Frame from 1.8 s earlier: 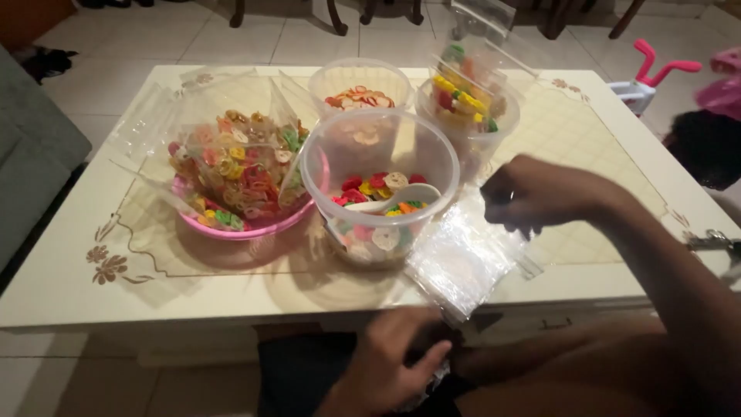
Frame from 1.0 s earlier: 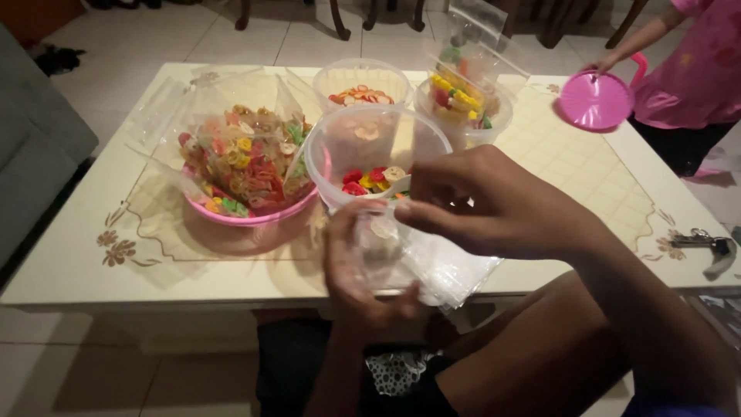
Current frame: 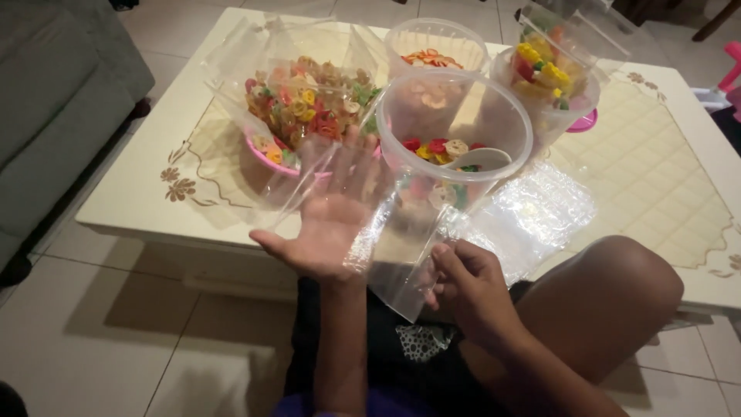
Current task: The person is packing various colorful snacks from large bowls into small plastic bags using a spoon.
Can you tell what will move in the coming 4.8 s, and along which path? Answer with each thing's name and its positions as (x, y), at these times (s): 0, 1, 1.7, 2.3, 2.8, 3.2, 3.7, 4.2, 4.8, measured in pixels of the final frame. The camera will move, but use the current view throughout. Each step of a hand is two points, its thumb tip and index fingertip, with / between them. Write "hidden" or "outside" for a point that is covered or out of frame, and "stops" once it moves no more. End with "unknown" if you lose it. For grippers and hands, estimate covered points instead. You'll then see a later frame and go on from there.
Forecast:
small clear plastic bag: (376, 237) (310, 251) (370, 198) (375, 201) (377, 196) (376, 194) (364, 192) (366, 192) (374, 198)
white plastic spoon: (477, 159) (477, 159) (426, 151) (428, 137) (447, 118) (450, 97) (433, 144) (411, 150) (439, 110)
left hand: (248, 231)/(303, 140) (255, 214)/(250, 175) (408, 234)/(340, 142) (412, 200)/(353, 142) (413, 193)/(355, 143) (415, 193)/(353, 145) (395, 185)/(344, 149) (400, 182)/(346, 147) (411, 195)/(351, 146)
right hand: (435, 248)/(429, 273) (424, 270)/(438, 300) (472, 142)/(458, 147) (462, 137)/(457, 138) (516, 125)/(496, 129) (521, 112)/(500, 110) (469, 120)/(478, 130) (434, 132)/(427, 138) (489, 95)/(472, 94)

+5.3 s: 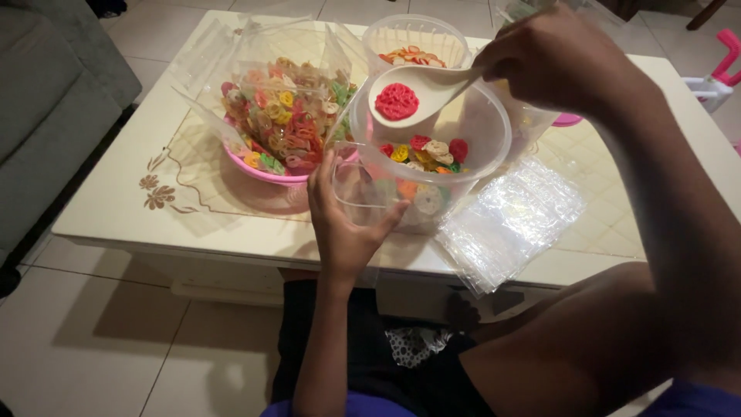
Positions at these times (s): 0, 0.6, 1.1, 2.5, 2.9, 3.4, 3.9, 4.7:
small clear plastic bag: (361, 203) (337, 197) (329, 196) (332, 198) (331, 198) (350, 200) stops
white plastic spoon: (421, 91) (419, 115) (408, 149) (402, 151) (402, 142) (404, 85) (417, 105) (404, 129)
left hand: (403, 202)/(332, 149) (373, 193)/(309, 154) (369, 195)/(301, 155) (375, 197)/(305, 153) (366, 193)/(303, 155) (389, 200)/(321, 153) stops
right hand: (489, 65)/(467, 73) (453, 77)/(470, 100) (437, 135)/(433, 136) (433, 134)/(433, 135) (442, 125)/(427, 128) (478, 58)/(457, 61) (493, 75)/(478, 79) (451, 109)/(434, 111)

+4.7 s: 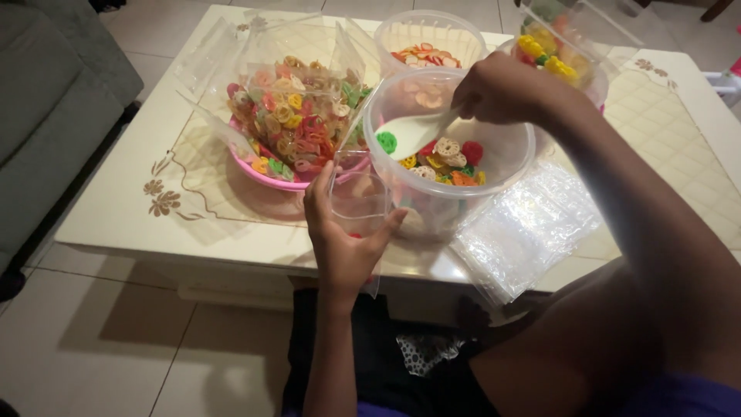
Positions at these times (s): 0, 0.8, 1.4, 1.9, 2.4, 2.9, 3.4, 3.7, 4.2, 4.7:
small clear plastic bag: (360, 208) (367, 208) (365, 211) (363, 213) (361, 209) (352, 209) (368, 210) (369, 214) (341, 211) (344, 208)
white plastic spoon: (417, 132) (453, 104) (436, 129) (425, 145) (407, 151) (412, 154) (435, 119) (416, 120) (425, 119) (416, 156)
left hand: (401, 211)/(331, 163) (406, 209)/(337, 164) (409, 215)/(333, 167) (403, 207)/(331, 166) (397, 205)/(330, 167) (390, 204)/(323, 168) (413, 217)/(333, 162) (409, 213)/(336, 166) (367, 197)/(326, 181) (384, 202)/(308, 166)
right hand: (467, 112)/(449, 113) (530, 72)/(518, 81) (425, 117)/(427, 132) (445, 113)/(462, 118) (429, 114)/(442, 129) (448, 123)/(433, 127) (492, 92)/(474, 95) (480, 81)/(458, 93) (487, 80)/(479, 98) (456, 135)/(449, 137)

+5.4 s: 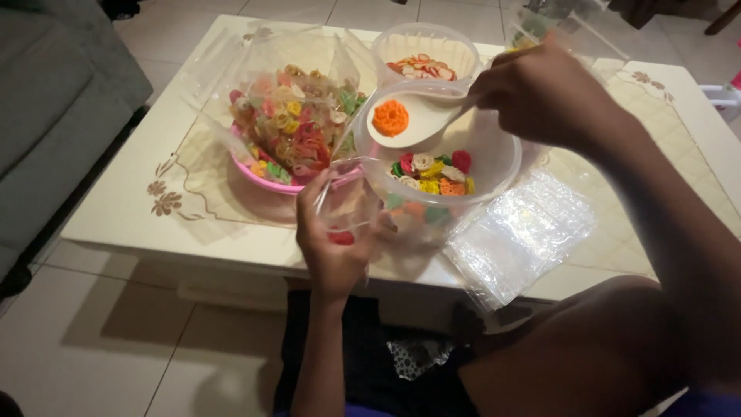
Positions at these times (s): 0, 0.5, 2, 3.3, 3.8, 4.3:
small clear plastic bag: (348, 215) (347, 212) (333, 205) (335, 208) (330, 207) (343, 210)
white plastic spoon: (419, 118) (389, 111) (407, 141) (417, 125) (403, 169) (413, 133)
left hand: (381, 210)/(328, 173) (382, 212)/(317, 168) (370, 204)/(302, 170) (368, 206)/(303, 172) (368, 205)/(303, 171) (383, 209)/(318, 173)
right hand: (475, 97)/(463, 101) (454, 89)/(438, 88) (442, 145)/(441, 148) (462, 116)/(473, 118) (427, 171)/(432, 161) (458, 136)/(462, 134)

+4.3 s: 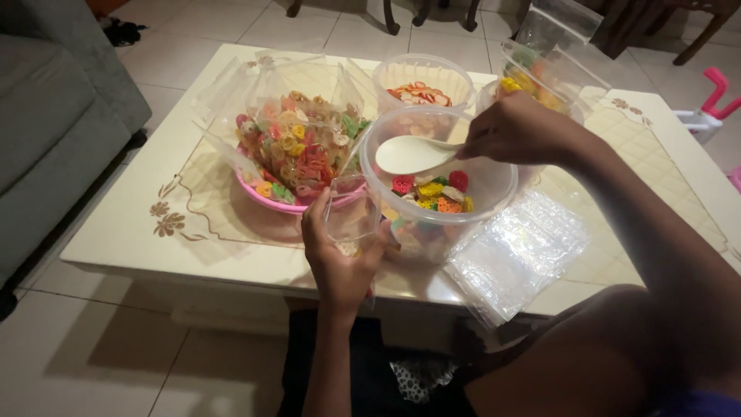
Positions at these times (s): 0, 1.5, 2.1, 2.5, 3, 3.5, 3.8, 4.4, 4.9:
small clear plastic bag: (351, 227) (345, 224) (354, 240) (356, 242) (344, 280) (397, 227) (400, 232) (412, 244) (427, 244)
white plastic spoon: (415, 154) (417, 147) (428, 131) (423, 117) (460, 203) stops
left hand: (389, 226)/(326, 192) (380, 221)/(321, 190) (386, 234)/(328, 196) (386, 229)/(335, 190) (264, 256)/(320, 189) (410, 267)/(412, 241) (399, 255)/(411, 248) (415, 306)/(412, 275) (429, 291)/(426, 263)
right hand: (458, 156)/(462, 155) (446, 151)/(453, 149) (467, 135)/(477, 132) (472, 129)/(480, 131) (422, 174)/(429, 192) (402, 291)/(417, 275) (402, 285)/(407, 278) (416, 304)/(419, 283) (441, 281)/(439, 268)

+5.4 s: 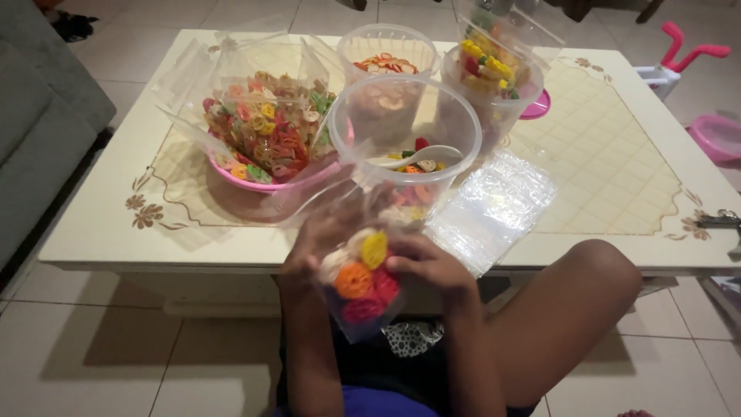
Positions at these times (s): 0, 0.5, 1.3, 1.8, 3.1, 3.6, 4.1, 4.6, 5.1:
small clear plastic bag: (353, 261) (309, 205) (313, 201) (328, 202) (329, 197) (331, 199) (335, 195) (331, 194) (329, 188)
white plastic spoon: (424, 156) (424, 156) (384, 150) (393, 117) (394, 133) (380, 145) (369, 117) (385, 155) (389, 138)
left hand: (314, 283)/(387, 204) (340, 219)/(275, 155) (349, 214)/(282, 157) (365, 208)/(298, 151) (362, 199)/(298, 153) (362, 196)/(301, 151) (374, 194)/(298, 152) (362, 192)/(302, 155) (352, 192)/(306, 156)
right hand: (380, 261)/(374, 251) (430, 166)/(426, 156) (421, 138)/(417, 144) (451, 98)/(442, 103) (432, 118)/(422, 120) (425, 127)/(408, 132) (442, 100)/(414, 102) (422, 147)/(424, 142) (434, 127)/(421, 130)

